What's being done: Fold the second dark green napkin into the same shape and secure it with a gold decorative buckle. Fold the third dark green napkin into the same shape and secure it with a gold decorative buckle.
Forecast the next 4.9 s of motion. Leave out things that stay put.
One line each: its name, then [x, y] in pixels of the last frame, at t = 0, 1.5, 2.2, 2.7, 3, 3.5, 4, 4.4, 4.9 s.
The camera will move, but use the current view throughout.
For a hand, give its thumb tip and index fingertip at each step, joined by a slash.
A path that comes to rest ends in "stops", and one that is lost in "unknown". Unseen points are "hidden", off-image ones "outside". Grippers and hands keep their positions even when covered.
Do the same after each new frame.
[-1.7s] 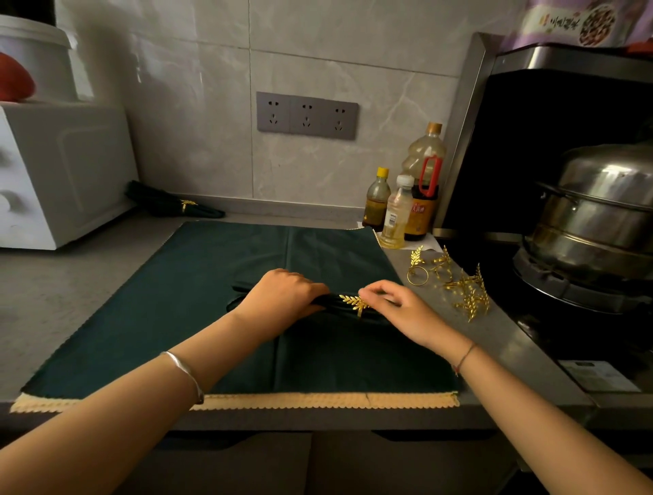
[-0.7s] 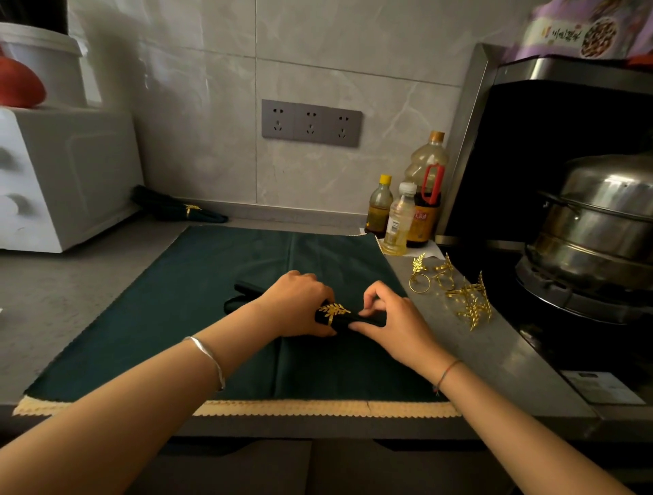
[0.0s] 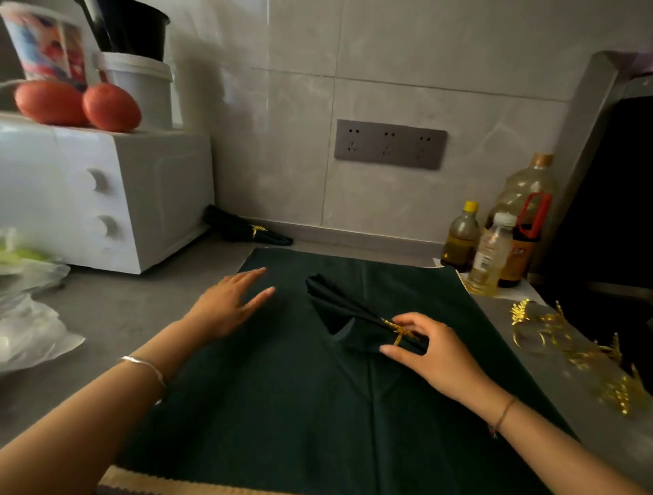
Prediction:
folded dark green napkin: [359, 322] [235, 232] stops
gold leaf napkin buckle: [398, 331] [249, 234] stops
dark green cloth napkin: [332, 373] [332, 373] [332, 373] [358, 357] [369, 374] [380, 375] [376, 350] [373, 352] [381, 344]
left hand: [275, 292]/[266, 267] [231, 277]/[224, 261] outside/[383, 390] [356, 465]/[371, 419] [294, 407]/[296, 416] [275, 338]/[274, 344] [294, 280]/[291, 278] [291, 277]/[289, 274] [353, 411]/[367, 359]
right hand: [378, 350]/[386, 322] [296, 273]/[303, 262] outside/[428, 419] [475, 494]/[439, 442] [502, 458]/[531, 477] [496, 380]/[505, 390] [440, 312]/[445, 311] [437, 310]/[440, 307] [425, 399]/[404, 366]

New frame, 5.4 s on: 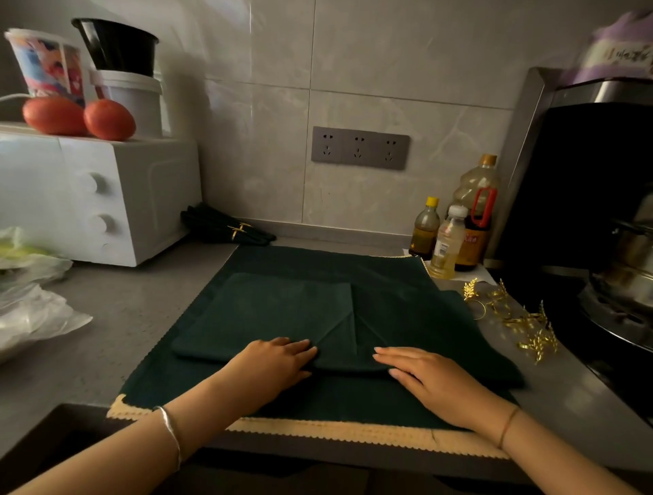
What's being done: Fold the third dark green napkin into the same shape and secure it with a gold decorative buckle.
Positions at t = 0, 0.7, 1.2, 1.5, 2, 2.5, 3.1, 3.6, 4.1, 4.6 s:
dark green cloth napkin: [345, 325] [341, 325] [341, 329] [342, 328] [345, 329] [355, 338] [357, 342] [359, 329] [357, 331] [354, 344]
left hand: [310, 372]/[322, 341] [337, 333]/[338, 310] [288, 324]/[280, 300] [275, 320]/[262, 296] [257, 316]/[243, 293] [253, 313]/[219, 290] [234, 290]/[221, 276] [263, 338]/[256, 310] [282, 322]/[280, 302] [286, 320]/[283, 298]
right hand: [385, 368]/[367, 348] [349, 333]/[349, 313] [404, 336]/[412, 315] [439, 338]/[450, 318] [351, 310]/[360, 291] [290, 279]/[307, 277] [273, 287]/[266, 285] [322, 350]/[304, 340] [327, 372]/[305, 349] [301, 298]/[291, 296]

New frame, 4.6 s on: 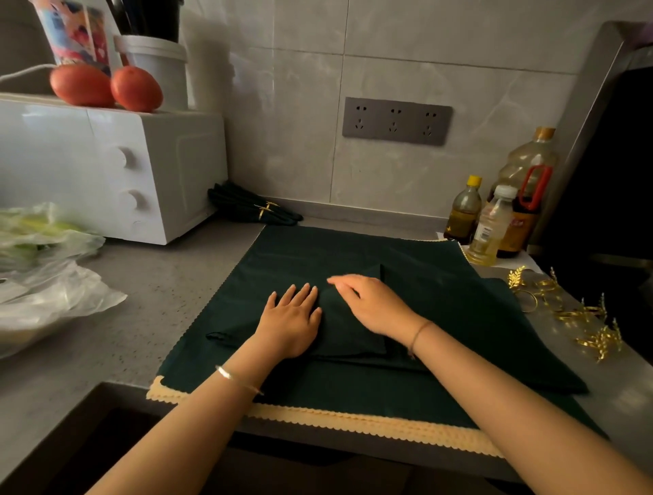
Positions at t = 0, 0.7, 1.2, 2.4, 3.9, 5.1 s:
dark green cloth napkin: [380, 329] [378, 319] [383, 318] [394, 320] [394, 325] [396, 331]
left hand: [320, 305]/[316, 282] [320, 305]/[314, 280] [348, 309]/[330, 281] [380, 322]/[364, 288] [394, 327]/[388, 298] [417, 396]/[413, 352]
right hand: [337, 282]/[325, 280] [363, 278]/[366, 264] [396, 283]/[409, 269] [424, 334]/[413, 321] [438, 329]/[433, 303] [465, 381]/[439, 348]

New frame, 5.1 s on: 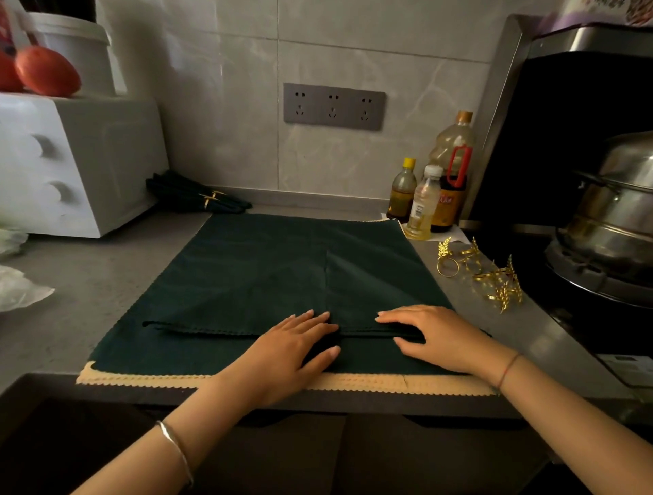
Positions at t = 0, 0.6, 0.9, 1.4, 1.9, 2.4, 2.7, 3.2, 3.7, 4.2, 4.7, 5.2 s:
dark green cloth napkin: [326, 299] [318, 293] [318, 289] [311, 291] [310, 288] [314, 288] [313, 287] [315, 288] [312, 288] [331, 314] [335, 315] [342, 287]
left hand: [339, 351]/[343, 317] [339, 352]/[341, 305] [342, 348]/[342, 297] [344, 346]/[347, 297] [346, 351]/[345, 304] [350, 357]/[344, 307] [350, 360]/[343, 308] [336, 332]/[333, 294] [292, 309]/[297, 284] [266, 309]/[301, 298] [283, 328]/[293, 324] [303, 301]/[298, 308]
right hand: [388, 337]/[367, 312] [416, 242]/[411, 223] [345, 232]/[351, 220] [334, 258]/[339, 249] [351, 266]/[340, 262] [349, 309]/[334, 288] [358, 325]/[342, 300] [362, 299]/[355, 275] [312, 333]/[304, 321] [390, 336]/[378, 330] [390, 342]/[378, 340] [379, 327]/[384, 318]

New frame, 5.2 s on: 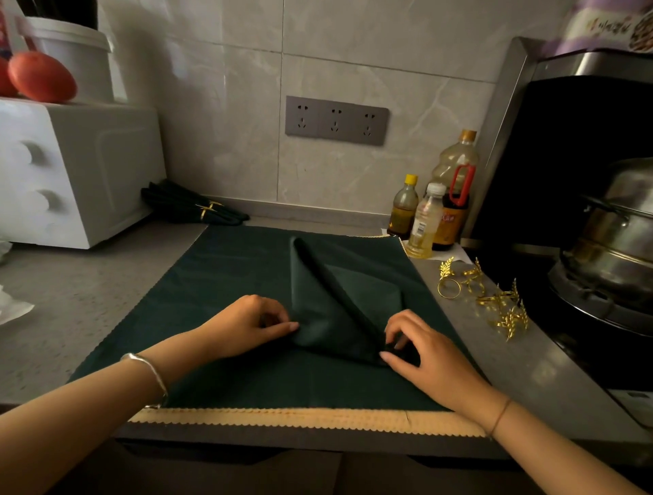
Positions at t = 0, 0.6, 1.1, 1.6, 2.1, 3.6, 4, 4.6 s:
dark green cloth napkin: [342, 311] [348, 315] [344, 325] [349, 323] [343, 326] [346, 312] [342, 314] [332, 320]
left hand: [300, 325]/[294, 332] [298, 294]/[295, 296] [309, 293]/[293, 268] [337, 326]/[312, 293] [332, 327]/[318, 296] [352, 338]/[341, 306] [335, 328]/[341, 306] [311, 281]/[299, 285]
right hand: [380, 355]/[386, 346] [386, 285]/[385, 278] [378, 300]/[387, 294] [380, 297]/[383, 291] [346, 313]/[328, 300] [381, 315]/[379, 313] [370, 312]/[374, 309] [364, 310]/[373, 304]

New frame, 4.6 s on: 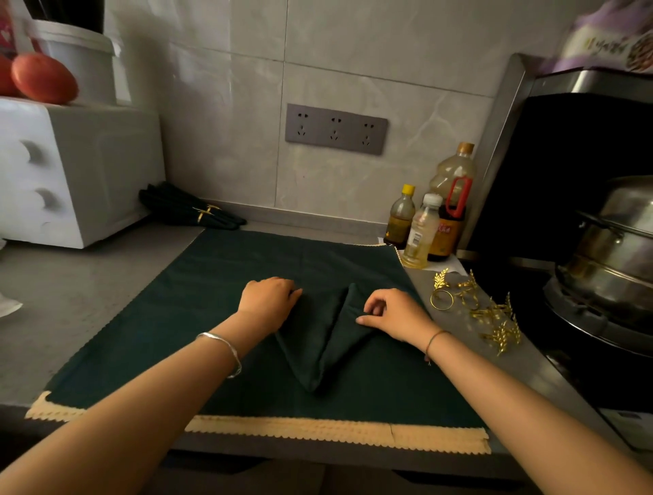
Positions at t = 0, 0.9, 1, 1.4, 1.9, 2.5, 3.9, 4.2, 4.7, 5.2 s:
dark green cloth napkin: [322, 329] [358, 358] [357, 357] [363, 354] [364, 350] [354, 344] [349, 332] [350, 331] [348, 324] [347, 345]
left hand: [302, 289]/[291, 292] [342, 330]/[345, 304] [343, 330]/[346, 304] [343, 332]/[346, 305] [348, 374]/[352, 328] [331, 373]/[330, 350] [337, 326]/[350, 310] [338, 319]/[348, 307] [327, 386]/[344, 304] [330, 375]/[339, 327]
right hand: [355, 319]/[365, 313] [358, 311]/[357, 304] [364, 318]/[353, 307] [422, 368]/[398, 355] [396, 393]/[388, 362] [388, 378]/[394, 366] [378, 348]/[348, 316] [378, 338]/[351, 313] [353, 331]/[348, 320] [357, 330]/[352, 327]

